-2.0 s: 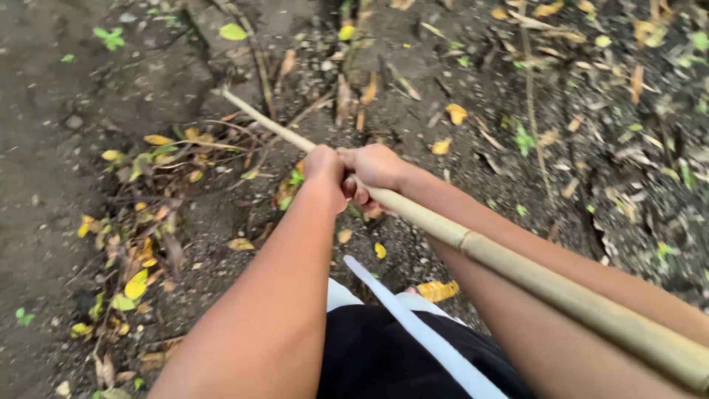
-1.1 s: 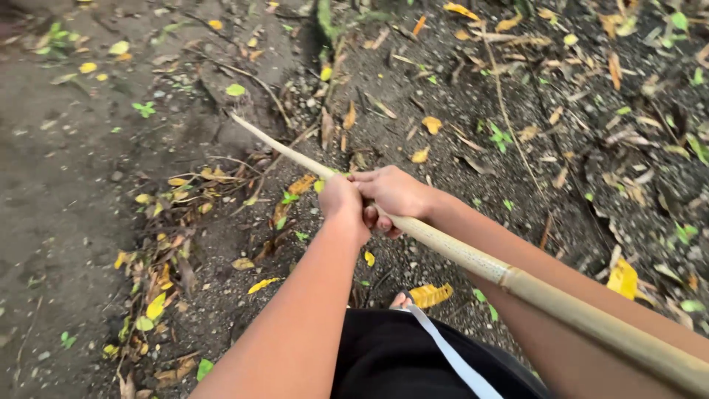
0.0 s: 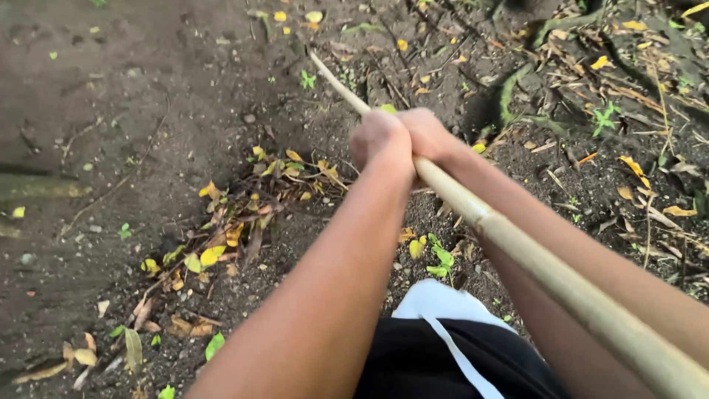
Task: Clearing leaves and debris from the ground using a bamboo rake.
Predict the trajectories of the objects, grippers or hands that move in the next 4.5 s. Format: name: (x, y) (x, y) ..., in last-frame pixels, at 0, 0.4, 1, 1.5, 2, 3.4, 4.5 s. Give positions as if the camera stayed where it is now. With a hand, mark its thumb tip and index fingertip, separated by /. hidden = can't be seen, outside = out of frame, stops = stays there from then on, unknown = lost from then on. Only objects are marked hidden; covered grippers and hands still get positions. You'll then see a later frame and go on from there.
bamboo rake pole: (460, 199) (428, 94) (432, 36) (409, 11) outside outside outside
left hand: (361, 124)/(380, 129) (343, 56)/(364, 55) outside outside outside outside outside
right hand: (385, 129)/(385, 137) (359, 49)/(366, 56) outside outside outside outside outside

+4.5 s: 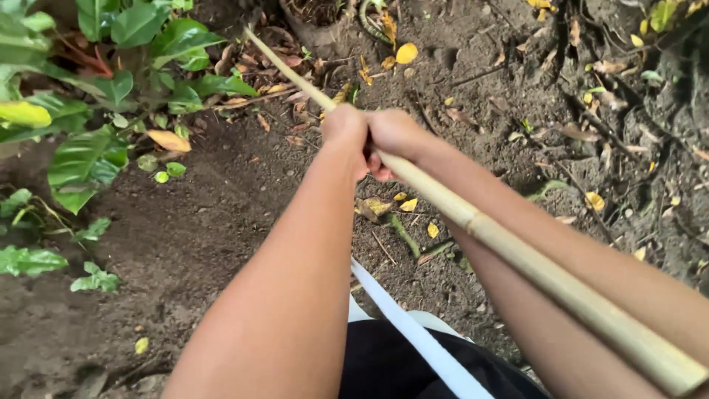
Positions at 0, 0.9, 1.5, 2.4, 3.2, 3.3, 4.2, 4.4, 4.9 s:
bamboo rake pole: (432, 192) (560, 389) (466, 259) (496, 301) outside outside (471, 239) (486, 281) outside
clump of reddish-brown dry leaves: (271, 69) (456, 253) (330, 182) (380, 189) (504, 373) (326, 125) (326, 125) (326, 125) (370, 161)
left hand: (348, 115)/(364, 127) (486, 288)/(493, 291) (372, 172)/(389, 180) (421, 216)/(432, 224) (533, 354)/(534, 358) (509, 339)/(521, 342) (385, 151)/(398, 169) (411, 191)/(423, 206) (523, 367)/(537, 374)
right hand: (356, 117)/(360, 143) (513, 322)/(479, 296) (389, 192)/(390, 211) (421, 225)/(429, 257) (548, 393)/(520, 358) (531, 376)/(498, 340) (395, 172)/(397, 193) (422, 211)/(429, 235) (536, 393)/(510, 373)

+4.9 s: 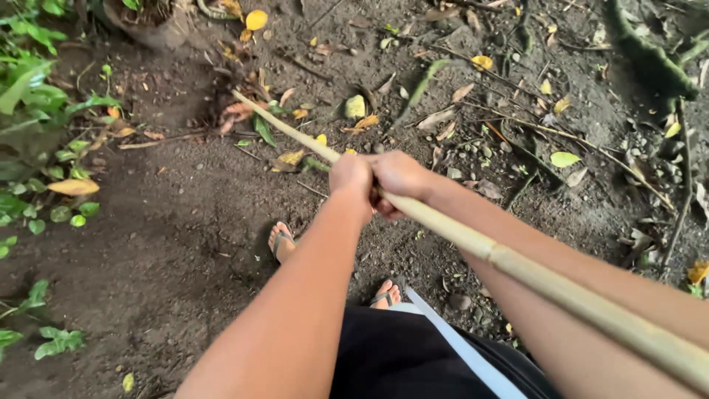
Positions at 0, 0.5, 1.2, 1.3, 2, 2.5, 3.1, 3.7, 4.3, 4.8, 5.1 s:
bamboo rake pole: (443, 225) (422, 251) (285, 109) (286, 116) (462, 284) (462, 270) (404, 110) (481, 126) (597, 164) (503, 34) outside
clump of reddish-brown dry leaves: (244, 111) (222, 116) (222, 116) (222, 116) (258, 120) (262, 125) stops
left hand: (357, 161)/(374, 162) (325, 176)/(343, 180) (179, 73)/(202, 77) (184, 76)/(209, 78) (388, 199)/(397, 205) (379, 177)/(392, 183) (310, 58)/(327, 60) (394, 69)/(410, 73) (508, 92)/(517, 99) outside outside
right hand: (364, 168)/(340, 166) (339, 185)/(311, 172) (176, 80)/(162, 90) (179, 84)/(176, 96) (398, 217)/(360, 203) (396, 199)/(362, 184) (318, 54)/(294, 63) (401, 65)/(384, 78) (540, 102)/(501, 87) outside outside

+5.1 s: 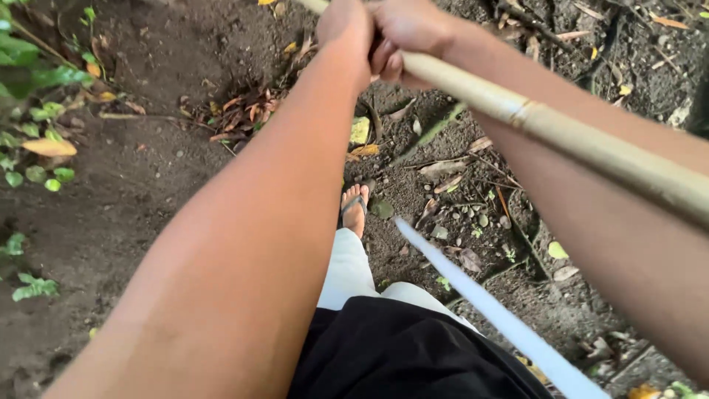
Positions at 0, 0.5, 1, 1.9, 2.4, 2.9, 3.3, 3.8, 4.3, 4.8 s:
bamboo rake pole: (482, 98) (491, 133) (580, 320) (588, 178) (591, 67) outside (570, 117) (636, 319) (683, 271) (649, 82)
left hand: outside/(373, 20) (382, 35)/(404, 56) (506, 207)/(509, 214) (494, 62)/(507, 78) unknown
right hand: (354, 12)/(361, 42) (393, 53)/(396, 74) (521, 224)/(504, 237) (506, 73)/(504, 101) unknown

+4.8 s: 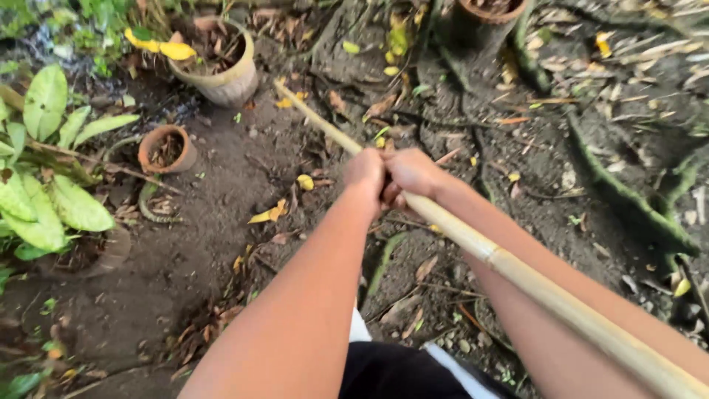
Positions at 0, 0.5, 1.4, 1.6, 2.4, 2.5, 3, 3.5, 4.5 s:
bamboo rake pole: (460, 234) (420, 168) outside outside (434, 278) (411, 236) (423, 285) outside (495, 357)
left hand: (380, 150)/(389, 160) (354, 110)/(367, 117) (462, 292)/(470, 312) (476, 320)/(487, 341) (348, 191)/(353, 205) (335, 171)/(340, 180) (349, 203)/(355, 216) (473, 368)/(487, 387) (390, 267)/(402, 282)
right hand: (382, 157)/(363, 151) (353, 109)/(357, 122) (470, 313)/(451, 293) (490, 355)/(467, 319) (344, 202)/(347, 218) (330, 177)/(331, 193) (343, 205)/(349, 225) outside/(468, 361) (394, 287)/(399, 308)

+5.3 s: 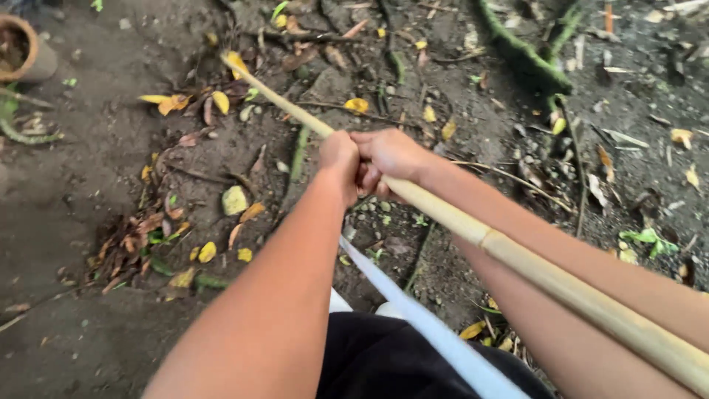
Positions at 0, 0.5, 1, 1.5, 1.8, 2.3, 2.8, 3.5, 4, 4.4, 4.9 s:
bamboo rake pole: (443, 213) (535, 329) (460, 270) (353, 177) (376, 176) (474, 255) (462, 219) (397, 222) (446, 360) outside (428, 295)
left hand: (351, 140)/(364, 150) (441, 227)/(457, 243) (357, 180)/(375, 190) (241, 133)/(251, 140) (263, 133)/(275, 138) (365, 192)/(381, 204) (353, 129)/(376, 143) (303, 131)/(325, 146) (349, 262)/(365, 271) (388, 304)/(396, 305) (330, 213)/(352, 230)
right hand: (354, 148)/(339, 136) (462, 260)/(437, 237) (373, 212)/(346, 196) (238, 145)/(228, 155) (262, 142)/(240, 138) (376, 212)/(352, 205) (366, 144)/(343, 142) (315, 144)/(303, 152) (362, 289)/(370, 313) (411, 346)/(397, 357) (334, 229)/(337, 246)

